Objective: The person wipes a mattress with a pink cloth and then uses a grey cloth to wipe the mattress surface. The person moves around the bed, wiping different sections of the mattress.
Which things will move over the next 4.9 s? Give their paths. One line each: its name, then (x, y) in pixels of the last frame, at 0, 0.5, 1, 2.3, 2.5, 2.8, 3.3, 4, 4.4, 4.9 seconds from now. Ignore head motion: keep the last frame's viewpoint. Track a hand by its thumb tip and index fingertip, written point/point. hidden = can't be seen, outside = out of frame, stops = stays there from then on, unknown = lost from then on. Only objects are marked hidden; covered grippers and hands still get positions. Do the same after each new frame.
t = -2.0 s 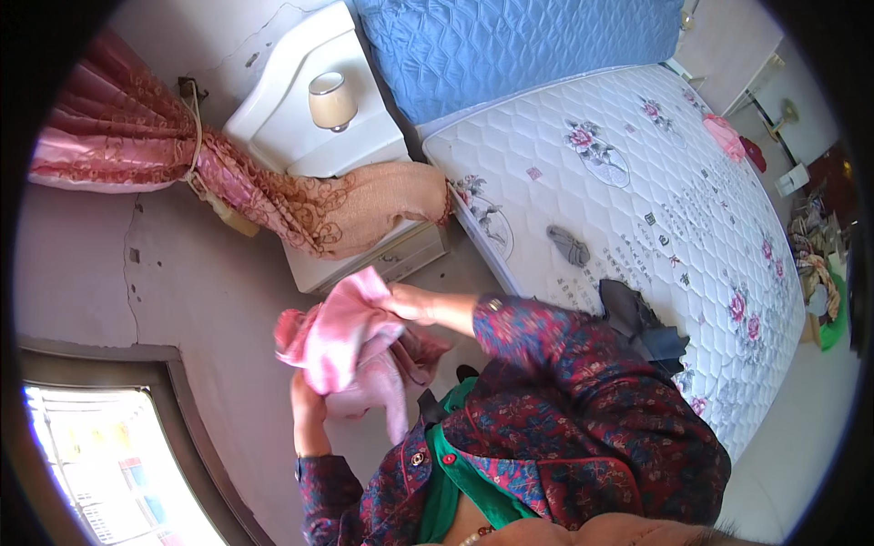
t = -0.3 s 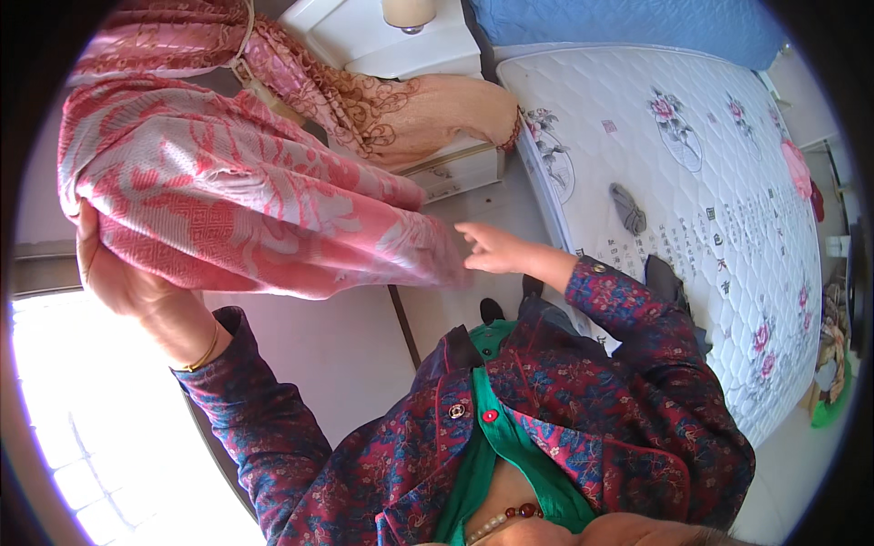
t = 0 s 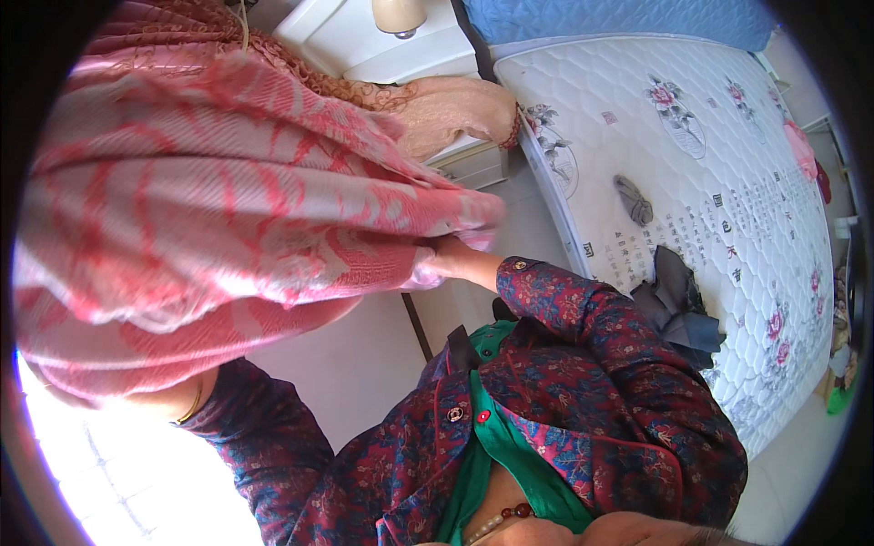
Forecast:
pink patterned towel: (218, 218) (334, 200) (427, 235) (377, 231) (407, 204) (447, 180) (651, 154) (515, 92) (600, 76) (630, 44)
left hand: (66, 320)/(61, 259) (110, 252)/(108, 237) (245, 244)/(243, 242) (429, 240)/(436, 220) (407, 214)/(420, 197) (429, 176)/(447, 165) (536, 136)/(533, 140) (500, 181)/(488, 187) (496, 191)/(488, 196) (509, 202)/(505, 207)
right hand: (416, 262)/(414, 236) (541, 210)/(534, 212) (538, 202)/(531, 202) (417, 189)/(376, 190) (483, 166)/(453, 169) (511, 180)/(487, 181) (705, 174)/(695, 167) (529, 108)/(523, 103) (641, 73)/(635, 73) (595, 63)/(599, 61)

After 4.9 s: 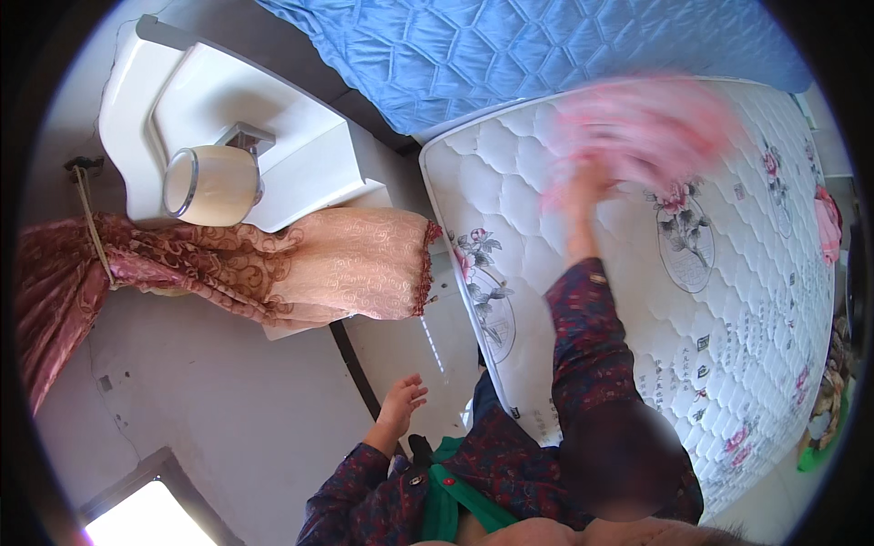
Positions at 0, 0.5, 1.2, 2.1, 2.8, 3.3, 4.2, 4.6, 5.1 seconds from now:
pink patterned towel: (639, 134) (620, 212) (491, 303) (482, 284) (464, 317) (674, 256) (452, 419) (624, 411) (391, 476)
pink and peach embroidered curtain: (246, 270) (246, 270) (257, 272) (252, 270) (251, 273) (247, 283) (261, 326) stops
left hand: (416, 387)/(418, 375) (422, 366)/(414, 345) (405, 301)/(414, 279) (384, 317)/(387, 310) (387, 326)/(392, 308) (391, 347)/(398, 324) (377, 472)/(374, 459) (392, 479)/(391, 467) (377, 487)/(372, 475)
right hand: (569, 173)/(578, 161) (677, 228)/(677, 206) (535, 294)/(519, 282) (517, 297)/(509, 291) (475, 343)/(470, 338) (728, 321)/(737, 288) (502, 448)/(502, 434) (554, 392)/(559, 380) (401, 470)/(398, 460)

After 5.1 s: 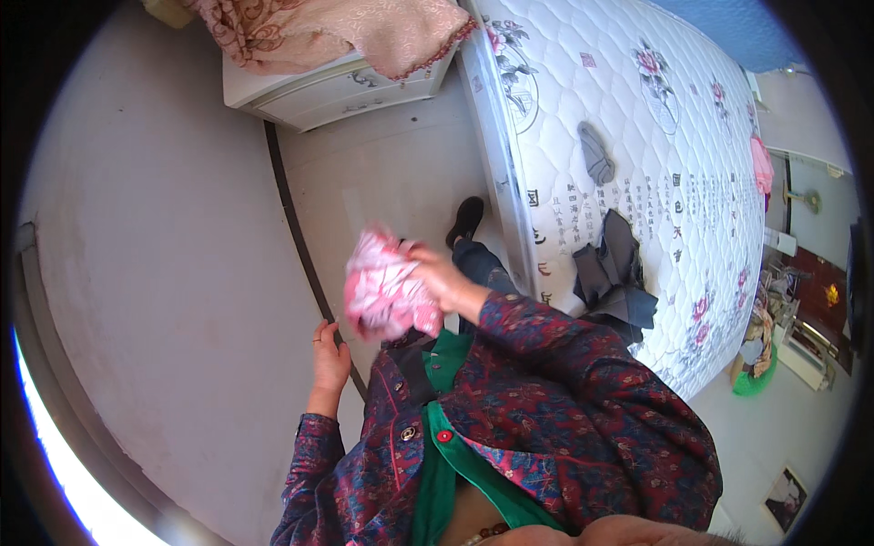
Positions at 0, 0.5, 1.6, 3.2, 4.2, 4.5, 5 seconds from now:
pink patterned towel: (388, 287) (709, 111) hidden (566, 453) (455, 467) (493, 452) (620, 394)
left hand: (344, 343)/(336, 323) (388, 333)/(387, 314) (398, 406)/(398, 396) (491, 452)/(492, 444) (404, 451)/(408, 442) (386, 442)/(388, 433) (399, 379)/(405, 369)
right hand: (407, 267)/(398, 257) (720, 122)/(726, 105) unknown

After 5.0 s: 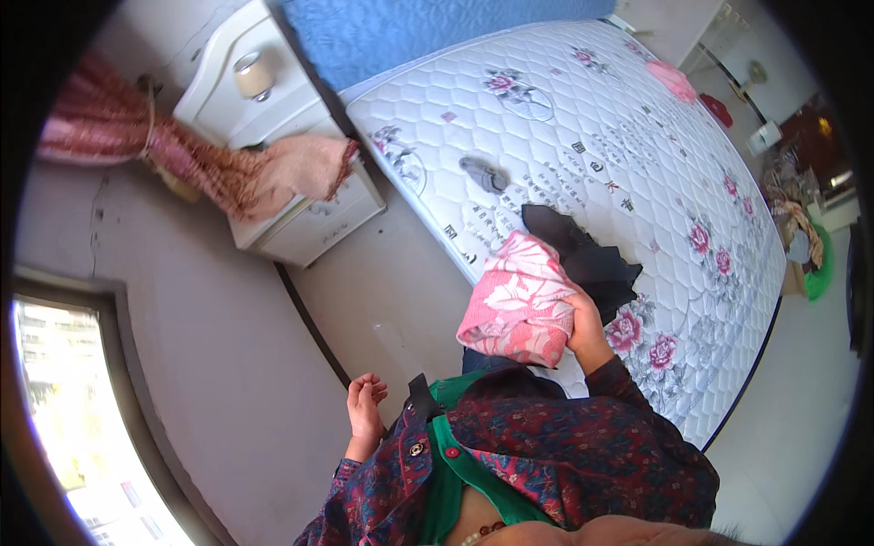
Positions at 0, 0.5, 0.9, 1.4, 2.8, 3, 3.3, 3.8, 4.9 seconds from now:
pink patterned towel: (519, 303) (446, 229) (432, 187) (430, 158) (472, 163) stops
small grey cloth: (483, 173) (483, 173) (483, 173) (489, 177) (538, 106) (509, 95) (447, 122) (488, 115) (463, 106)
left hand: (366, 381)/(371, 375) (410, 261)/(432, 265) (407, 219)/(416, 211) (401, 155)/(408, 147) (432, 145)/(431, 128) (431, 147)/(429, 131) stops
right hand: (562, 294)/(551, 269) (465, 243)/(452, 228) (444, 216)/(437, 202) (490, 190)/(489, 178) (532, 111)/(541, 104) (500, 102)/(500, 96) (457, 127)/(449, 123) (498, 115)/(493, 113) (476, 106)/(470, 101)

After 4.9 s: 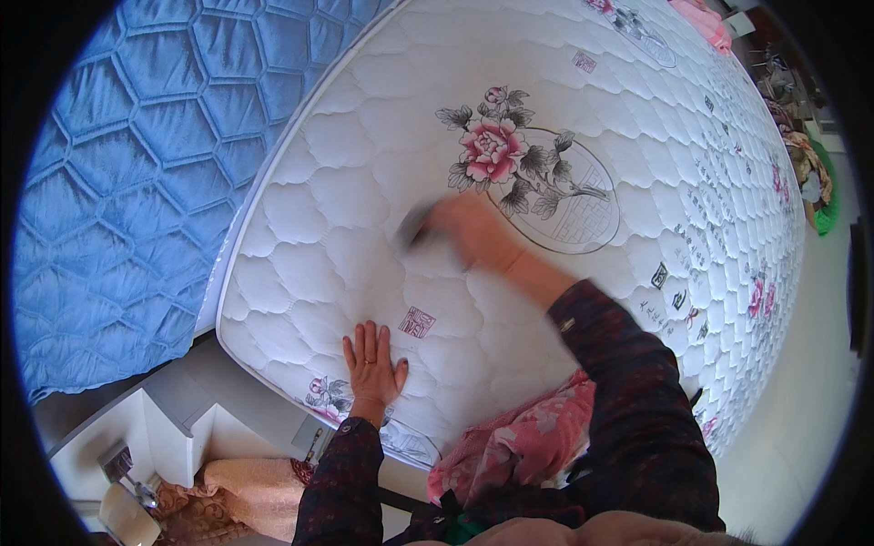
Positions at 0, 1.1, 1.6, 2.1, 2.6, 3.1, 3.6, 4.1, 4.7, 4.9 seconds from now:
small grey cloth: (419, 227) (561, 64) (511, 55) (445, 37) (403, 32) (539, 6) (407, 19) (321, 93) (325, 99) (308, 103)
left hand: (403, 360)/(382, 328) (408, 369)/(387, 337) (402, 322)/(385, 281) (398, 190)/(380, 150) (398, 194)/(378, 153) (402, 198)/(383, 155) (405, 196)/(385, 154) (407, 191)/(388, 153) (407, 188)/(392, 152) (408, 181)/(390, 146)
right hand: (453, 232)/(435, 225) (549, 81)/(556, 74) (522, 80)/(520, 66) (427, 82)/(413, 76) (414, 72)/(399, 54) (533, 18)/(542, 9) (433, 36)/(413, 25) (325, 145)/(315, 139) (327, 149)/(317, 139) (340, 127)/(318, 111)

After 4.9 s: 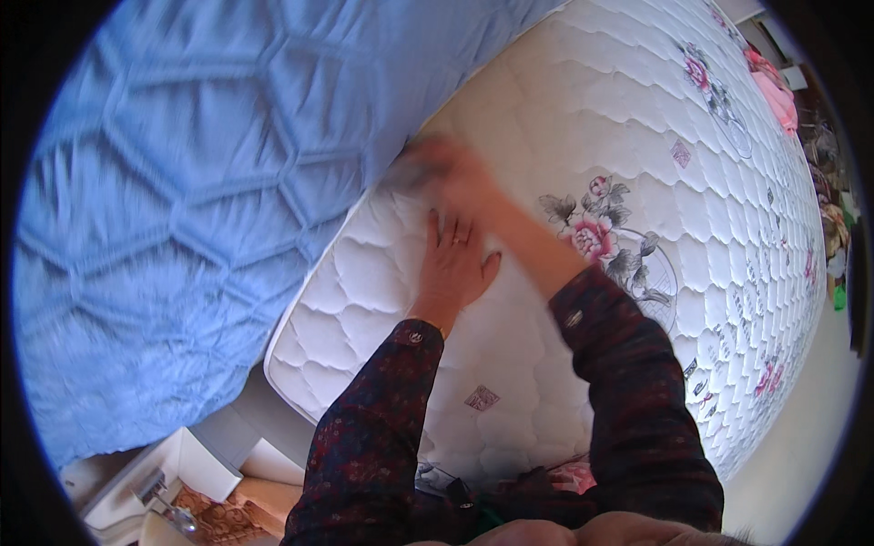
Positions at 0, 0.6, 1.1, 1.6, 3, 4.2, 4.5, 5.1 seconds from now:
small grey cloth: (410, 168) (361, 230) (299, 403) (279, 387) (410, 287) (354, 337) (360, 389) (297, 403)
left hand: (493, 255)/(479, 211) (485, 309)/(469, 271) (400, 413)/(372, 397) (408, 405)/(380, 388) (397, 405)/(367, 395) (401, 473)/(419, 456) (400, 479)/(418, 463) (392, 455)/(371, 444)
right hand: (432, 187)/(408, 161) (376, 240)/(365, 210) (323, 396)/(301, 399) (305, 393)/(287, 391) (421, 313)/(409, 296) (378, 366)/(362, 360) (400, 419)/(377, 409) (321, 414)/(300, 408)

